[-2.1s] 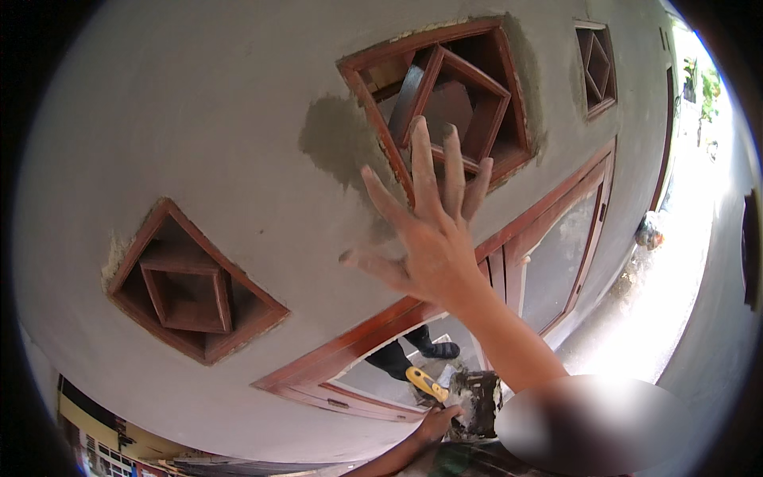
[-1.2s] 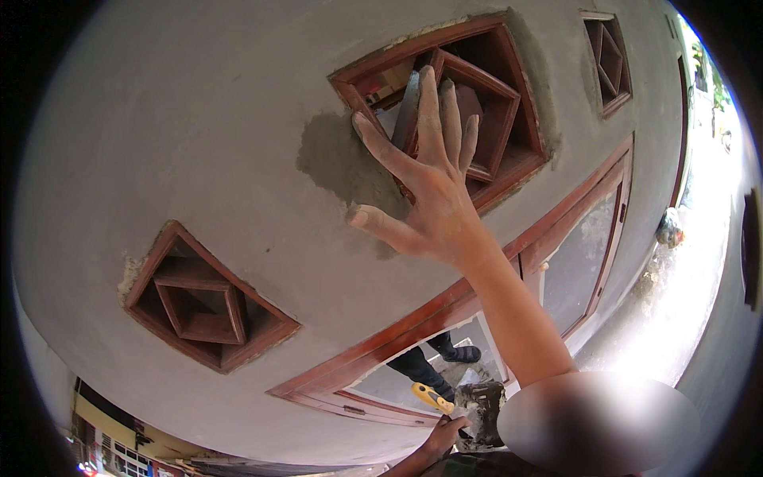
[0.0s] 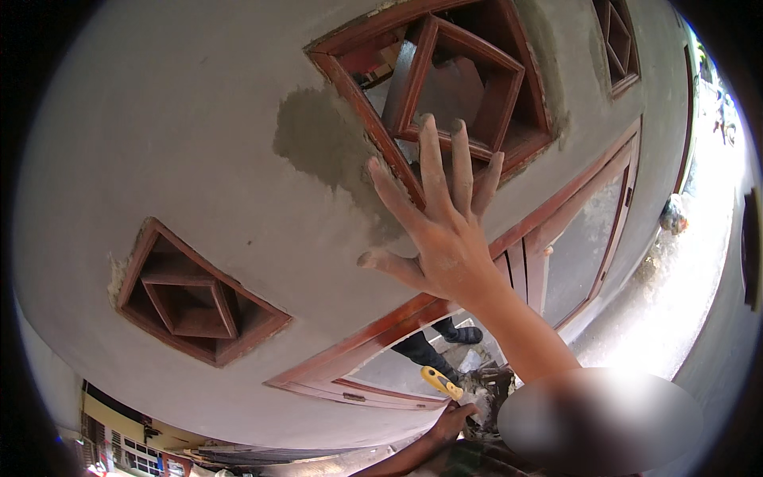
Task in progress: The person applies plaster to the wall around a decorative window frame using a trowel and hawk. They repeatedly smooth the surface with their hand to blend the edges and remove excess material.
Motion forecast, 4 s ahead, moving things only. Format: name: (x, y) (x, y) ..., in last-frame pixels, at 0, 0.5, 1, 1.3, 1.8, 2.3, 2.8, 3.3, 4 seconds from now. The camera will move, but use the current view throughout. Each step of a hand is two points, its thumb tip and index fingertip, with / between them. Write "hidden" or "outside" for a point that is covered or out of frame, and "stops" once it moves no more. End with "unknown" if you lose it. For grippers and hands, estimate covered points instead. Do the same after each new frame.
right hand: (361, 261)/(376, 175) (366, 272)/(384, 177) (345, 257)/(385, 111) (350, 250)/(377, 123) (377, 261)/(424, 109) (376, 267)/(406, 117) (351, 250)/(381, 103) (340, 242)/(378, 91) (378, 294)/(410, 145)

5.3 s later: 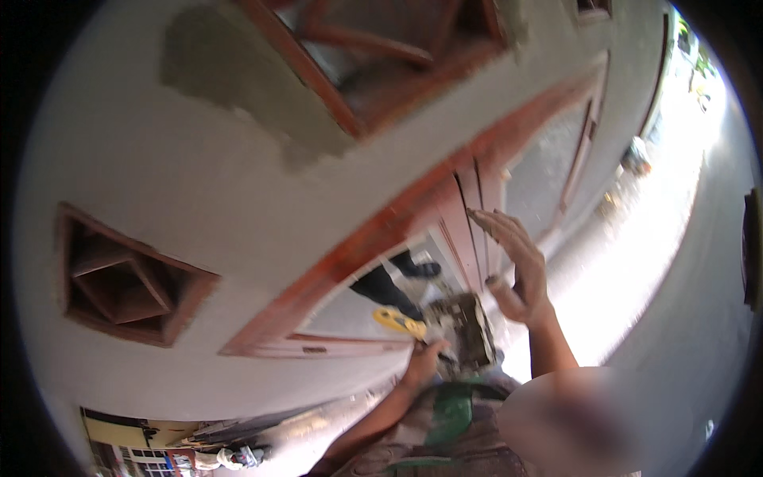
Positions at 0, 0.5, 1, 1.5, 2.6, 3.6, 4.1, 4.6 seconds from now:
plaster-stained rectangular tray: (459, 333) (485, 324) (493, 332) (489, 325) (480, 325) stops
yellow-handled putty knife: (414, 328) (431, 314) (455, 311) (447, 305) (431, 325) stops
left hand: (442, 344)/(442, 338) (469, 333)/(476, 325) (475, 338)/(489, 313) (472, 331)/(473, 314) (467, 337)/(463, 317) (464, 336)/(459, 323) stops
right hand: (483, 284)/(482, 218) (502, 363)/(515, 325) (507, 349)/(509, 333) (609, 304)/(522, 305) (466, 27)/outside (492, 91)/outside (510, 89)/outside (408, 84)/outside

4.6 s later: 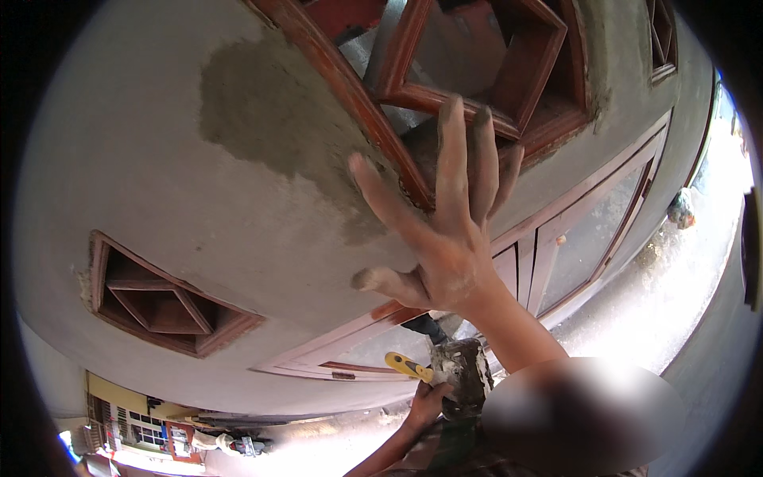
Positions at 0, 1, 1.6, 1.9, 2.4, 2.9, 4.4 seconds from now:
right hand: (352, 299)/(374, 185) (369, 313)/(383, 190) (299, 245)/(320, 77) (344, 285)/(361, 111) (363, 292)/(376, 131) (284, 225)/(318, 98) (382, 304)/(408, 212)

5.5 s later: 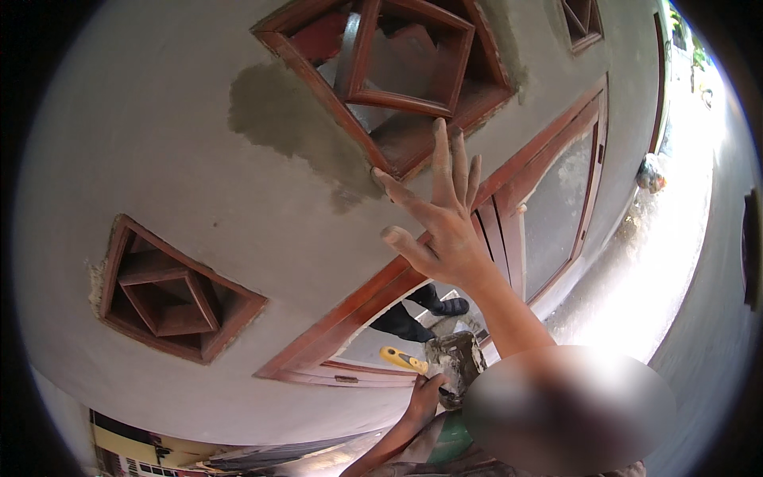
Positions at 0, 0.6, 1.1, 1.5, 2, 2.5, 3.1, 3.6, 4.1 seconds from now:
plaster-stained rectangular tray: (455, 367) (452, 370) (472, 351) (475, 355) (475, 358) (480, 357) (475, 350) (474, 354) (478, 341)
yellow-handled putty knife: (416, 364) (413, 369) (420, 350) (435, 346) (436, 346) (434, 350) (421, 352) (429, 352) (424, 346)
left hand: (445, 377)/(450, 372) (444, 383)/(448, 374) (456, 361)/(460, 353) (464, 362)/(469, 344) (459, 366)/(465, 350) (460, 368)/(463, 354) (463, 363)/(460, 340) (466, 364)/(463, 346) (457, 366)/(463, 359)
right hand: (378, 240)/(385, 182) (388, 256)/(395, 197) (512, 361)/(514, 328) (484, 367)/(487, 344) (487, 364)/(488, 354) (493, 291)/(473, 275) (405, 94)/(410, 36) (380, 167)/(394, 93) (555, 239)/(443, 173)

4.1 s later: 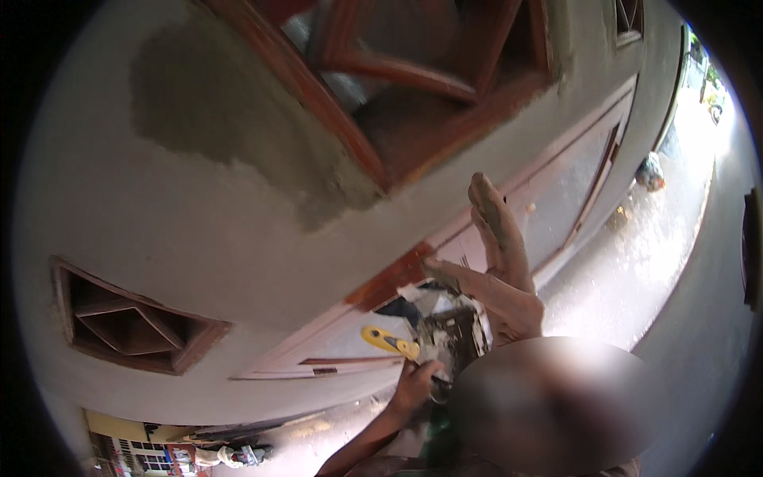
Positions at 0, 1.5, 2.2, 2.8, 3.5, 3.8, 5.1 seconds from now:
plaster-stained rectangular tray: (453, 346) (434, 366) (412, 361) (416, 360) (418, 360) stops
yellow-handled putty knife: (404, 347) (367, 369) (356, 374) (360, 369) (362, 367) stops
left hand: (433, 367)/(439, 361) (414, 383)/(424, 365) (405, 383)/(405, 373) (402, 377)/(405, 365) (403, 376)/(408, 359) stops
right hand: (496, 383)/(425, 260) (580, 328)/(508, 286) (356, 264)/(355, 194) (373, 290)/(367, 211) (356, 296)/(356, 214) (338, 280)/(341, 206) (360, 295)/(373, 216)

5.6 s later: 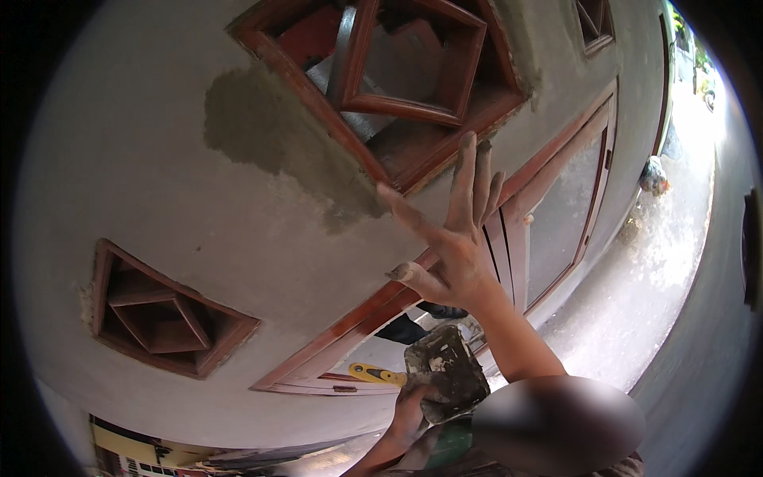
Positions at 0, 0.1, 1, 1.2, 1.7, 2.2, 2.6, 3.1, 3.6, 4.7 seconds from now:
yellow-handled putty knife: (390, 377) (390, 377) (392, 380) (392, 379) (392, 377) (394, 381) (393, 382) (396, 380) (396, 383) (405, 370)
left hand: (430, 386)/(442, 383) (432, 386)/(442, 379) (439, 395)/(442, 380) (434, 390)/(440, 378) (432, 387)/(439, 376) (438, 389)/(447, 384) (438, 396)/(445, 381) (439, 395)/(441, 384) (440, 390)/(444, 377) (452, 389)/(446, 375)

